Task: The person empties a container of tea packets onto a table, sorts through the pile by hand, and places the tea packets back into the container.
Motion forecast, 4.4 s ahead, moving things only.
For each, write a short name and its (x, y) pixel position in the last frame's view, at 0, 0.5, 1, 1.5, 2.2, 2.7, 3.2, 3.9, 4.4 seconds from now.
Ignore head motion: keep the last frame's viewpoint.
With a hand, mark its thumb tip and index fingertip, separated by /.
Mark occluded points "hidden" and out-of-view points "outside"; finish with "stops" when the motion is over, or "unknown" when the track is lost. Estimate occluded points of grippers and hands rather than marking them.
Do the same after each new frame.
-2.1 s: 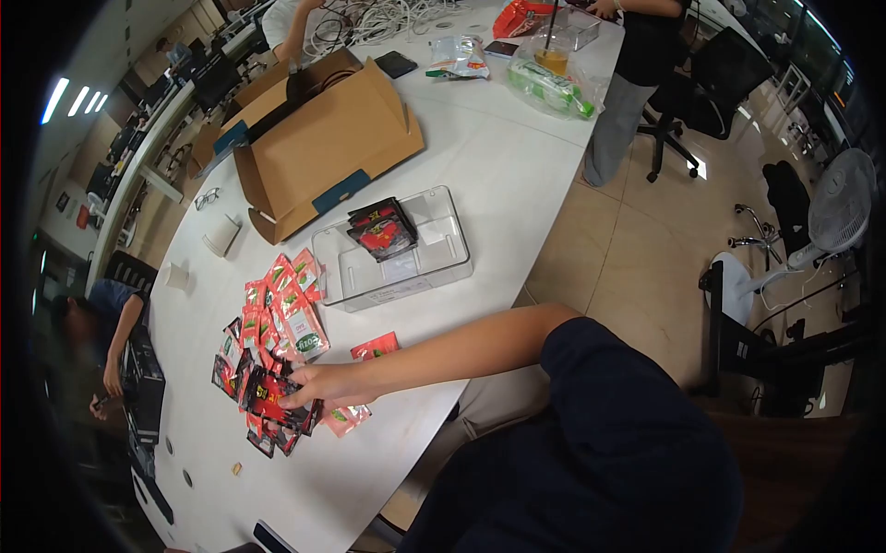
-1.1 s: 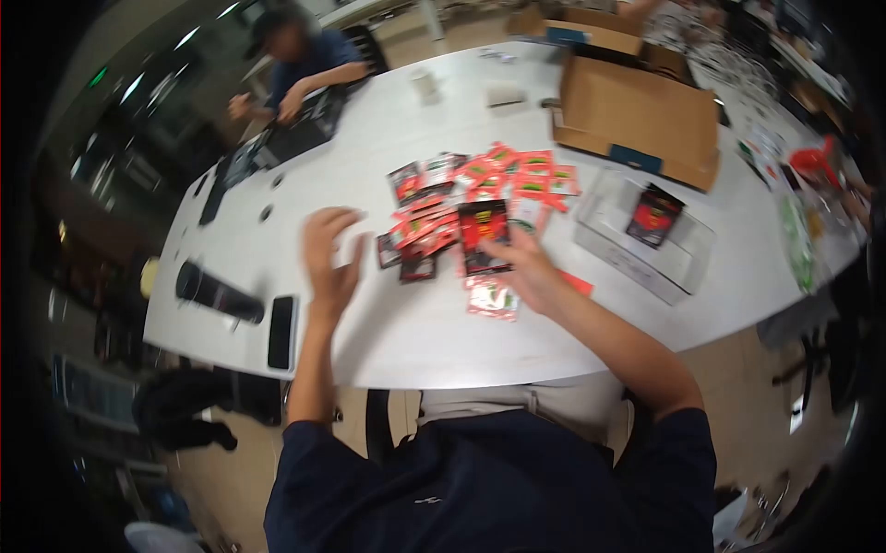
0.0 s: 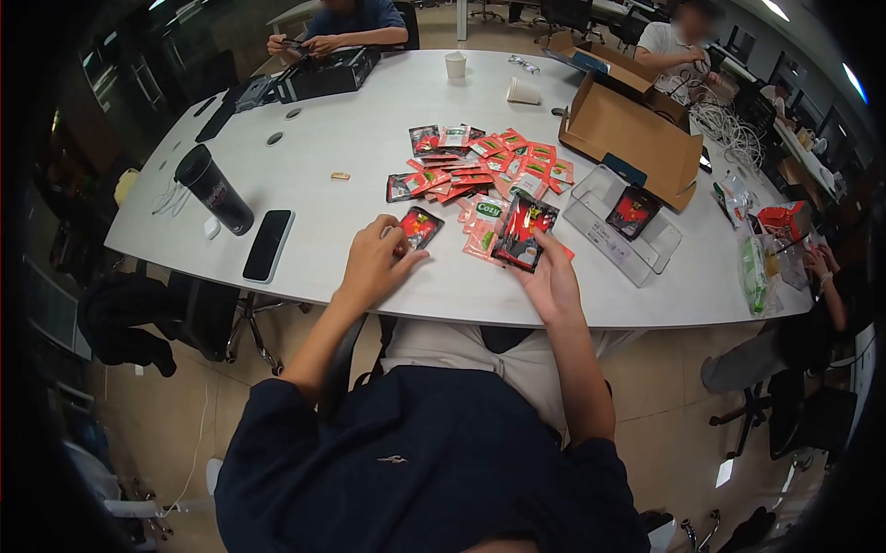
stack of black and red packets: (523, 231) (495, 247) (486, 253) (484, 257) (504, 255) (492, 254) (501, 254) (497, 264) (495, 260)
black and red packet: (418, 228) (441, 223) (488, 238) (486, 248) (475, 194) (490, 249) hidden hidden hidden
left hand: (423, 261)/(408, 247) (431, 242)/(425, 212) (488, 247)/(499, 213) (484, 238)/(499, 215) (464, 187)/(464, 179) (495, 240)/(497, 230) (484, 275)/(500, 213) (483, 286)/(491, 243) (480, 283)/(484, 236)
right hand: (535, 231)/(526, 218) (507, 247)/(497, 229) (487, 256)/(500, 231) (490, 251)/(494, 237) (530, 248)/(511, 237) (534, 247)/(505, 232) (488, 266)/(505, 245) (485, 271)/(516, 238) (487, 271)/(509, 236)

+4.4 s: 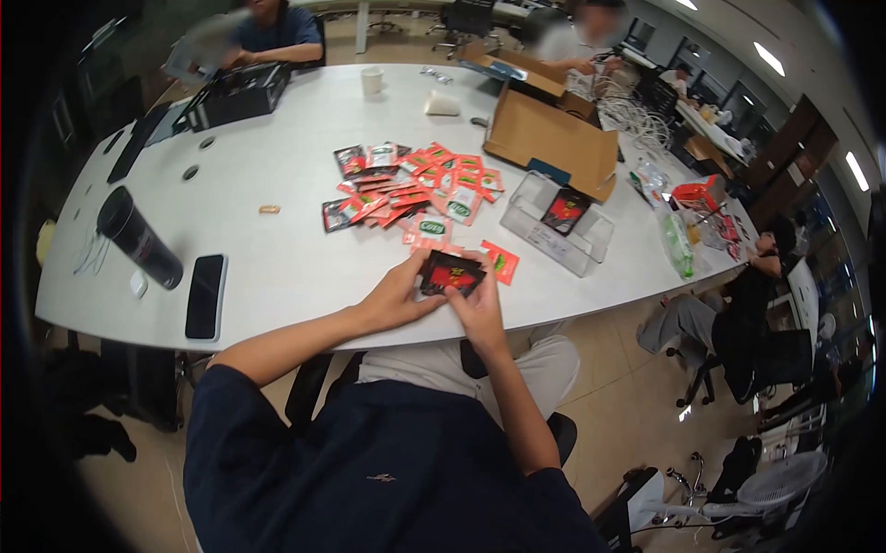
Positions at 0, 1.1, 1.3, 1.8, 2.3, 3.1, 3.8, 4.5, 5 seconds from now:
stack of black and red packets: (451, 276) (578, 209) (578, 207) (566, 218) (566, 214) (567, 208) (571, 207) (560, 218) (560, 218)
red Cozy tea packet: (498, 261) (498, 261) (498, 261) (498, 261) (498, 261) (498, 261) (498, 261) (497, 267) (531, 311)
left hand: (440, 301)/(436, 255) (554, 230)/(558, 174) (560, 229)/(560, 202) (571, 255)/(551, 242) (572, 253)/(547, 245) (573, 247)/(555, 240) (576, 247)/(542, 239) (493, 155)/(489, 146) (464, 203)/(469, 186)
right hand: (446, 288)/(462, 251) (576, 218)/(591, 191) (577, 218)/(590, 196) (564, 230)/(572, 212) (566, 228)/(574, 202) (565, 226)/(579, 196) (568, 225)/(591, 191) (489, 308)/(498, 274) (531, 321)/(535, 300)

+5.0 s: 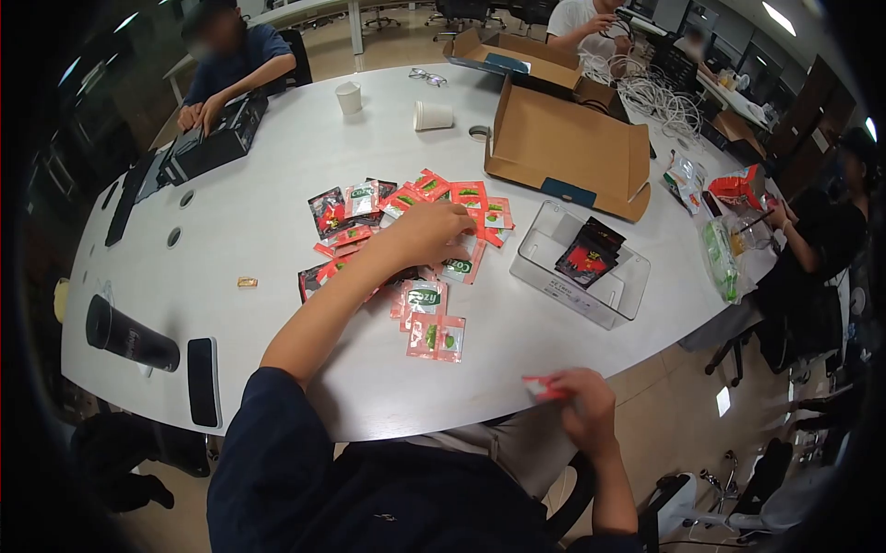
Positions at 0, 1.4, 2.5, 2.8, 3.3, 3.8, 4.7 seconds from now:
red Cozy tea packet: (547, 387) (553, 333) (560, 328) stops
pink Cozy tea packet: (461, 260) (495, 308) stops
red Cozy tea packet: hidden hidden (470, 237) (493, 261) (551, 335) hidden hidden
left hand: (462, 255)/(469, 230) (474, 187)/(463, 181) (466, 252)/(481, 228) (503, 244)/(508, 241) (565, 336)/(582, 313) (547, 342)/(580, 301) (544, 341)/(581, 290)
right hand: (546, 398)/(552, 375) (552, 339)/(560, 325) (557, 332)/(569, 313) (565, 329)/(571, 309) (545, 345)/(574, 301) stops

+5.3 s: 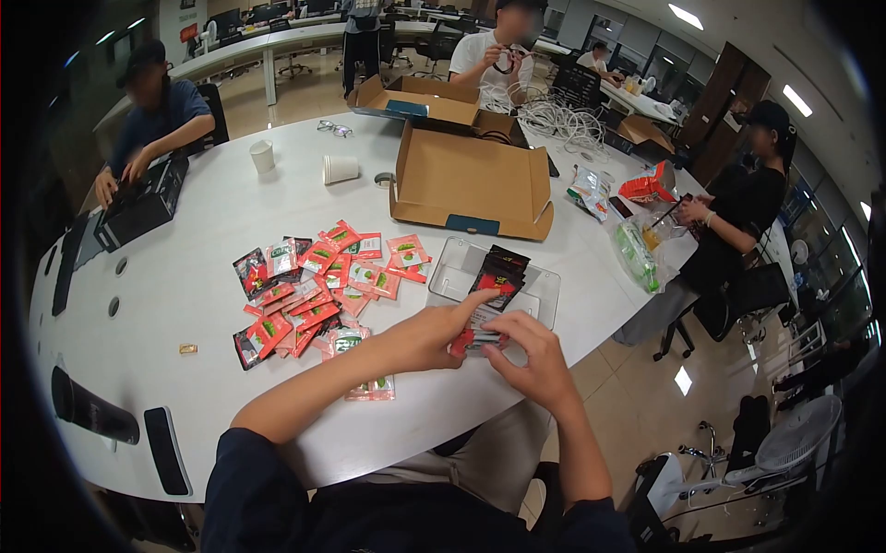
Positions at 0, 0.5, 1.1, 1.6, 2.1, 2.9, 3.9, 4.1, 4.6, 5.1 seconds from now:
red Cozy tea packet: (473, 339) (463, 298) (468, 256) stops
pink Cozy tea packet: (416, 344) (416, 344) (416, 344) (416, 344) (416, 344) (416, 344) (416, 344) (416, 344) (416, 344) (430, 364)
pink Cozy tea packet: (374, 279) (374, 279) (374, 279) hidden hidden hidden (370, 267) (379, 252) (500, 295) (507, 371)
left hand: (457, 359)/(493, 290) (444, 320)/(463, 247) (447, 287)/(442, 261) (469, 304)/(460, 281) (478, 298)/(448, 289) (470, 288)/(453, 283) (372, 281)/(377, 263) (371, 245)/(375, 235) (456, 303)/(463, 276) (423, 366)/(421, 345)
right hand: (490, 348)/(490, 324) (477, 292)/(479, 285) (480, 241)/(484, 238) (476, 245)/(478, 241) (471, 251)/(473, 248) (488, 242)/(498, 226) (453, 302)/(454, 292) (452, 302)/(454, 291) (502, 313)/(516, 289) (515, 374)/(519, 351)

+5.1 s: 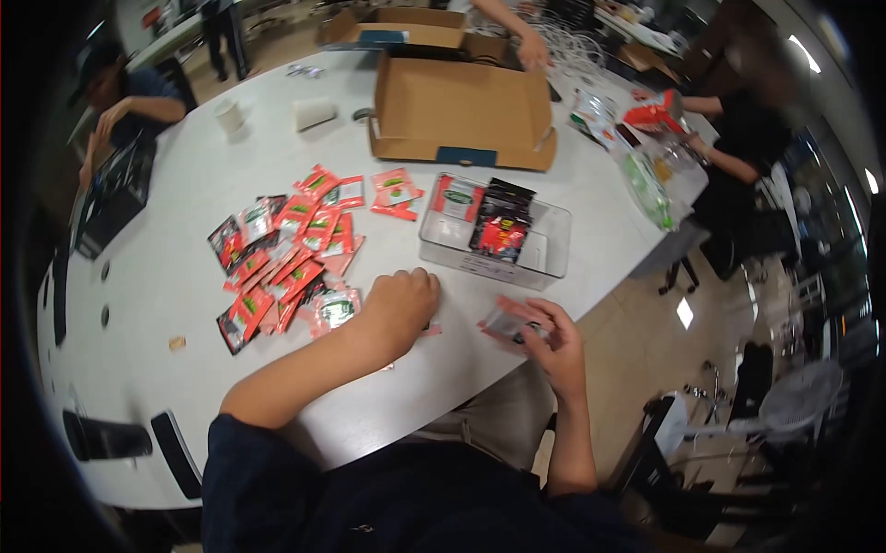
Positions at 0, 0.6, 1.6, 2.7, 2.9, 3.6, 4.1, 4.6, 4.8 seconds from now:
pink Cozy tea packet: (429, 322) (502, 319) hidden hidden hidden hidden hidden hidden hidden
pink Cozy tea packet: (515, 325) (519, 326) (489, 315) (567, 290) (605, 233) (577, 219) (572, 212) (566, 211) (563, 207)
left hand: (421, 324)/(417, 300) (477, 350)/(522, 289) (492, 334)/(498, 257) (505, 337)/(512, 283) (529, 299)/(529, 266) (541, 276)/(490, 269) (529, 270)/(493, 261) stops
right hand: (524, 329)/(528, 302) (514, 328)/(519, 301) (490, 322)/(492, 296) (556, 304)/(555, 278) (595, 238)/(594, 212) (568, 222)/(566, 202) (562, 214)/(560, 191) (555, 212)/(550, 193) (550, 213)/(546, 193)

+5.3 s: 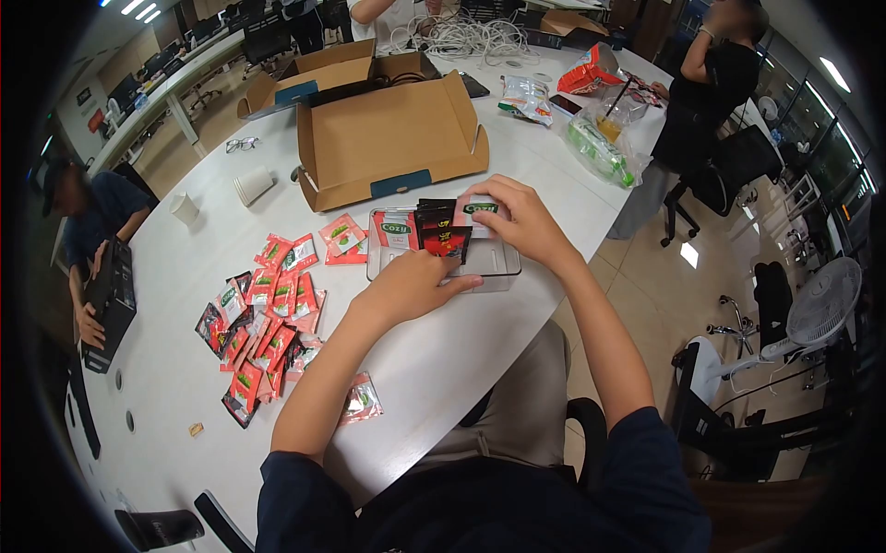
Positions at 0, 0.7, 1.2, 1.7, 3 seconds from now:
pink Cozy tea packet: (478, 213) (487, 223) stops
right hand: (479, 217)/(469, 198) (497, 229)/(483, 203) (491, 238)/(483, 195) (497, 225)/(497, 213) (498, 225)/(499, 219)

